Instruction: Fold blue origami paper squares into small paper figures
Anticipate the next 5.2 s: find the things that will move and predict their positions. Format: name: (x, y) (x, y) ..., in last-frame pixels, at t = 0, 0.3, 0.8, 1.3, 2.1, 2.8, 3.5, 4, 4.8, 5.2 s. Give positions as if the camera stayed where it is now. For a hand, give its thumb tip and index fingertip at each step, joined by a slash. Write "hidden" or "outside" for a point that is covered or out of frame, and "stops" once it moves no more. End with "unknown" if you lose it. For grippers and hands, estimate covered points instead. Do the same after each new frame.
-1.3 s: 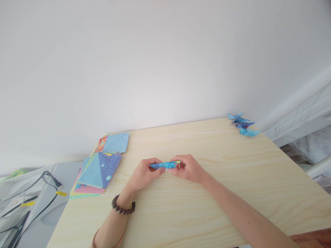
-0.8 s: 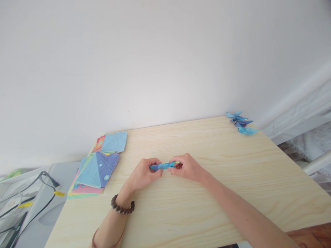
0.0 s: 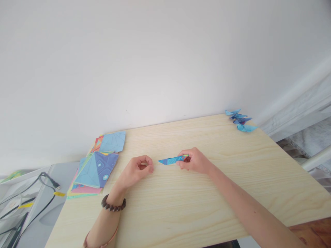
blue folded origami figure: (173, 161) (166, 163) (161, 165) (156, 165) (157, 157) (163, 156) (161, 154) (156, 151) (154, 151) (153, 155)
left hand: (154, 167)/(152, 169) (159, 169)/(157, 167) (160, 170)/(159, 171) (158, 169)/(155, 170) (158, 162)/(157, 160) (163, 168)/(165, 169) (161, 164)/(163, 164) (160, 159)/(159, 159) (160, 159)/(161, 154) (163, 162)/(164, 164)
right hand: (178, 164)/(177, 164) (171, 167)/(172, 167) (172, 169)/(170, 169) (174, 161)/(172, 164) (170, 167)/(169, 171) (169, 172)/(169, 174) (168, 173)/(167, 173) (169, 165)/(166, 164) (167, 167)/(163, 159) (167, 162)/(166, 168)

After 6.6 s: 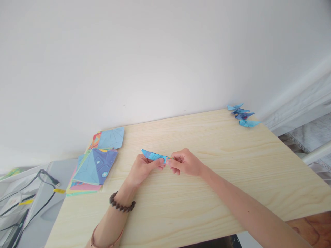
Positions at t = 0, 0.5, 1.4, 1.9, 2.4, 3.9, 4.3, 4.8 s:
blue folded origami figure: (156, 156) (162, 163) (166, 161) (168, 161) (166, 156) (165, 160) (166, 160) (164, 165)
left hand: (163, 161)/(163, 164) (161, 161)/(168, 173) (165, 168)/(155, 184) (165, 164)/(171, 180) (164, 162)/(171, 162) (165, 157)/(168, 156) (165, 156)/(165, 155) (163, 160)/(164, 159)
right hand: (168, 163)/(174, 170) (172, 162)/(182, 169) (171, 165)/(181, 174) (173, 166)/(182, 173) (173, 151)/(173, 155) (170, 163)/(167, 149) (170, 163)/(168, 148) (172, 163)/(170, 158)

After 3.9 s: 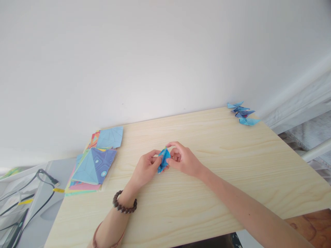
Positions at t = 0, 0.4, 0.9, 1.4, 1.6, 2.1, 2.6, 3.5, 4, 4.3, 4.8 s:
left hand: (164, 156)/(167, 155) (164, 155)/(164, 154) (163, 159)/(164, 158) (161, 165)/(162, 161) (160, 163)/(165, 161) (163, 163)/(167, 161) (162, 162)/(165, 162) (163, 161)/(164, 162) (157, 162)/(158, 160) (152, 159)/(154, 155) (153, 159)/(153, 156)
right hand: (169, 162)/(166, 148) (169, 162)/(167, 147) (171, 162)/(169, 157) (172, 157)/(172, 154) (171, 160)/(168, 156) (171, 161)/(167, 159) (171, 161)/(169, 161) (171, 160)/(169, 160) (176, 162)/(170, 156) (177, 156)/(176, 154) (178, 154)/(177, 153)

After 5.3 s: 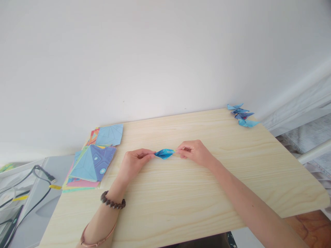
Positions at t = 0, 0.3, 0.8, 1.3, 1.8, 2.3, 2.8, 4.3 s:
blue folded origami figure: (164, 154) (165, 154) (164, 153) (165, 153) (164, 153) (164, 154) (161, 159) (161, 158)
left hand: (154, 156)/(155, 153) (155, 156)/(155, 154) (154, 158)/(155, 151) (155, 158)/(155, 158) (152, 155)/(151, 154) (156, 159)/(160, 153) (159, 157)/(161, 160) (159, 156)/(160, 158)
right hand: (179, 153)/(178, 154) (179, 153)/(180, 155) (178, 152)/(177, 153) (177, 154)/(176, 152) (177, 154)/(177, 152) (175, 156)/(175, 153) (172, 159)/(170, 158) (172, 158)/(171, 156)

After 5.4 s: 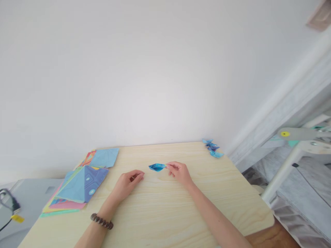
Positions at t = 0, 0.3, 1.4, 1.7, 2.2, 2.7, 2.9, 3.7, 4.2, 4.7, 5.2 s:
blue folded origami figure: (158, 167) (191, 162) (221, 162) (222, 161) (224, 163) (222, 164) stops
blue and purple patterned paper: (84, 183) (84, 183) (84, 183) (84, 183) (84, 183) (84, 183) (84, 183) (84, 183) (84, 183) (84, 183) (98, 173)
left hand: (143, 175)/(145, 176) (143, 178)/(145, 177) (146, 184)/(148, 183) (146, 184)/(146, 182) (147, 185)/(147, 182) (147, 186)/(148, 183) (147, 186)/(147, 183) (147, 186)/(147, 183) (147, 184)/(150, 185) (112, 174)/(105, 165) (103, 173)/(105, 168)
right hand: (170, 166)/(168, 166) (201, 165)/(198, 165) (232, 161)/(230, 161) (232, 161)/(230, 161) (234, 162)/(235, 160) (232, 166)/(233, 165) (231, 165)/(231, 164) (231, 162)/(233, 159) (210, 173)/(213, 170) (149, 178)/(145, 176) (149, 173)/(147, 172)

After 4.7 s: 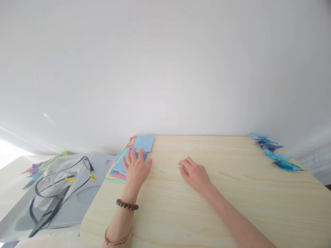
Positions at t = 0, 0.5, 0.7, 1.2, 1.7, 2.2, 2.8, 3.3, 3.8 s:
blue and purple patterned paper: (128, 161) (135, 156) (157, 153) (183, 160) (183, 173) (175, 151) (174, 162) (179, 169) (175, 171)
left hand: (150, 159)/(144, 149) (143, 156)/(144, 152) (162, 148)/(160, 145) (188, 151)/(186, 153) (183, 159)/(187, 157) (181, 150)/(182, 147) (186, 152)/(183, 147) (187, 156)/(189, 154) (186, 155)/(187, 154)
right hand: (184, 169)/(180, 166) (185, 163)/(181, 162) (187, 160)/(184, 156) (200, 152)/(197, 158) (195, 160)/(189, 158) (189, 165)/(182, 152) (187, 168)/(186, 165) (184, 172)/(183, 175) (184, 174)/(185, 177)

